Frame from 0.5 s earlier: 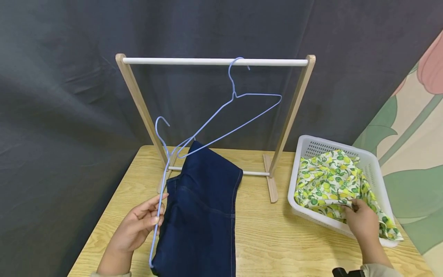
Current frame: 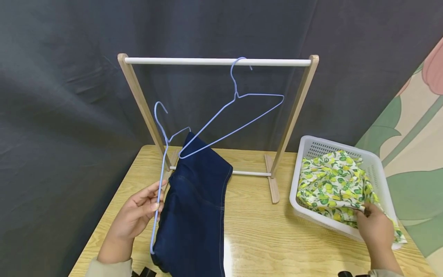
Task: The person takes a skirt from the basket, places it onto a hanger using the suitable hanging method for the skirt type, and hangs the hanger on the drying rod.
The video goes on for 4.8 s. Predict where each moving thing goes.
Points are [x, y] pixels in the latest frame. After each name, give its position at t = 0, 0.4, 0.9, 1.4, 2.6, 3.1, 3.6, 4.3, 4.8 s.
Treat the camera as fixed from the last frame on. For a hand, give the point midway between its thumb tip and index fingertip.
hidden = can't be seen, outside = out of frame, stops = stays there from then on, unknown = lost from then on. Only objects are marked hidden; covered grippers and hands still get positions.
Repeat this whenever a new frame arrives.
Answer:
blue wire hanger: [164, 160] [161, 153] [159, 142] [157, 134] [152, 118] [153, 113] [153, 110] [156, 114] [158, 116]
dark blue denim skirt: [194, 208] [188, 203] [183, 196] [180, 191] [177, 175] [178, 170] [178, 169] [181, 171] [182, 173]
lemon print skirt: [338, 187] [338, 186] [339, 189] hidden [342, 186] [345, 184] [337, 183] [334, 180] [329, 174]
left hand: [167, 191] [165, 180] [165, 167] [164, 159] [160, 142] [162, 137] [162, 132] [165, 133] [165, 135]
right hand: [366, 209] [369, 210] [378, 214] unknown

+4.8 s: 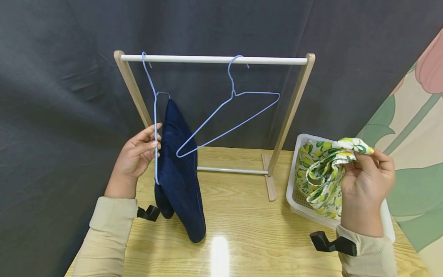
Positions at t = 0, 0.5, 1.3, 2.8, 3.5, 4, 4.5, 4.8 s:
dark blue denim skirt: [179, 171] [180, 170] [180, 169] [176, 169] [178, 160] stops
lemon print skirt: [325, 172] [320, 169] [312, 163] [291, 193] [288, 197] [289, 198] [284, 198] [283, 199]
left hand: [163, 133] [164, 134] [166, 134] [159, 145] [166, 148] [186, 158] [201, 170] [205, 176]
right hand: [367, 150] [363, 144] [352, 135] [264, 188] [258, 198] [258, 202] [257, 203] [259, 205]

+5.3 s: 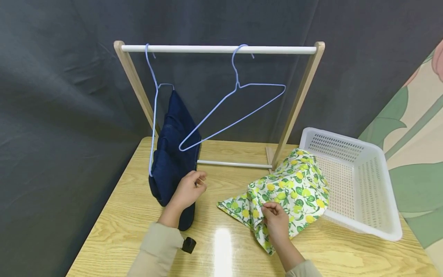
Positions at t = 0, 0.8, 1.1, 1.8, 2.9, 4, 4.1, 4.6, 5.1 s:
lemon print skirt: [285, 195] [287, 196] [286, 200] [286, 204] [285, 205] [266, 184] [264, 184] [258, 188] [256, 194]
left hand: [212, 181] [224, 201] [231, 208] [237, 220] [237, 210] [216, 172] [213, 169] [212, 165] [208, 170]
right hand: [268, 206] [280, 212] [287, 213] [302, 215] [314, 216] [286, 183] [282, 184] [259, 201] [257, 211]

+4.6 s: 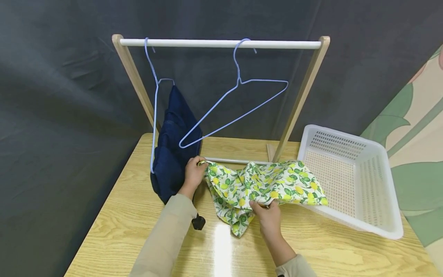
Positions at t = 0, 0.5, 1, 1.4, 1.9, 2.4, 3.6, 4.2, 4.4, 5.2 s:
lemon print skirt: [259, 186] [256, 191] [255, 193] [252, 194] [252, 196] [240, 201] [245, 218] [245, 218] [245, 218] [248, 208]
white plastic basket: [347, 179] [347, 179] [347, 179] [347, 179] [347, 179] [347, 179] [347, 179] [347, 179] [347, 179] [335, 164]
left hand: [212, 163] [209, 167] [214, 180] [220, 190] [215, 191] [204, 184] [198, 181] [202, 181] [203, 178] [209, 163]
right hand: [260, 199] [258, 208] [278, 205] [310, 201] [318, 189] [296, 204] unknown

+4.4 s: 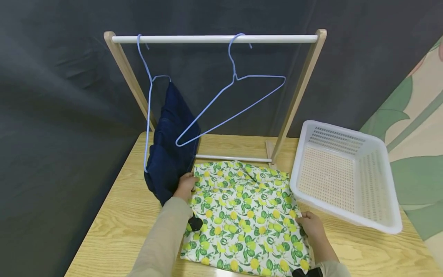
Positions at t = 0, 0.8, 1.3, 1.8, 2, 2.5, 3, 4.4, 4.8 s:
lemon print skirt: [244, 215] [246, 205] stops
blue wire hanger: [232, 83] [232, 83] [232, 83] [232, 83] [232, 83] [232, 83] [207, 92] [214, 97] [217, 101]
white plastic basket: [344, 175] [333, 159] [333, 167] stops
left hand: [202, 176] [207, 161] [207, 164] [203, 173] [199, 170] [188, 161] [183, 148] [201, 136] [210, 140]
right hand: [302, 217] [303, 215] [304, 212] [303, 211] [298, 211] [270, 214] [248, 221] [211, 228] [210, 229]

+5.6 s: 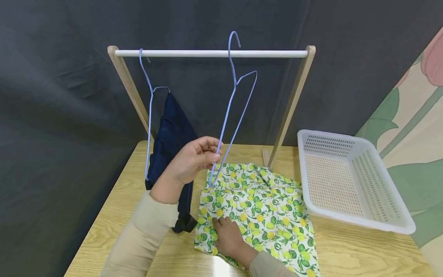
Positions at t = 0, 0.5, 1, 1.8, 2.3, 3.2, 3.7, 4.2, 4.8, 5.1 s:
lemon print skirt: [257, 216] [257, 216] [258, 215] [258, 214] [259, 214] [262, 212] [264, 211] [267, 210] [270, 209] [273, 209]
blue wire hanger: [230, 102] [222, 128] [208, 152] [195, 173] [193, 184] [195, 187] [196, 189] [200, 190] [204, 191] [205, 193]
left hand: [225, 152] [218, 185] [206, 202] [197, 217] [196, 223] [196, 227] [199, 227] [202, 228] [206, 230] [207, 231]
right hand: [219, 230] [220, 230] [220, 227] [222, 224] [223, 221] [231, 216] [239, 211] [244, 207] [249, 203] [253, 199]

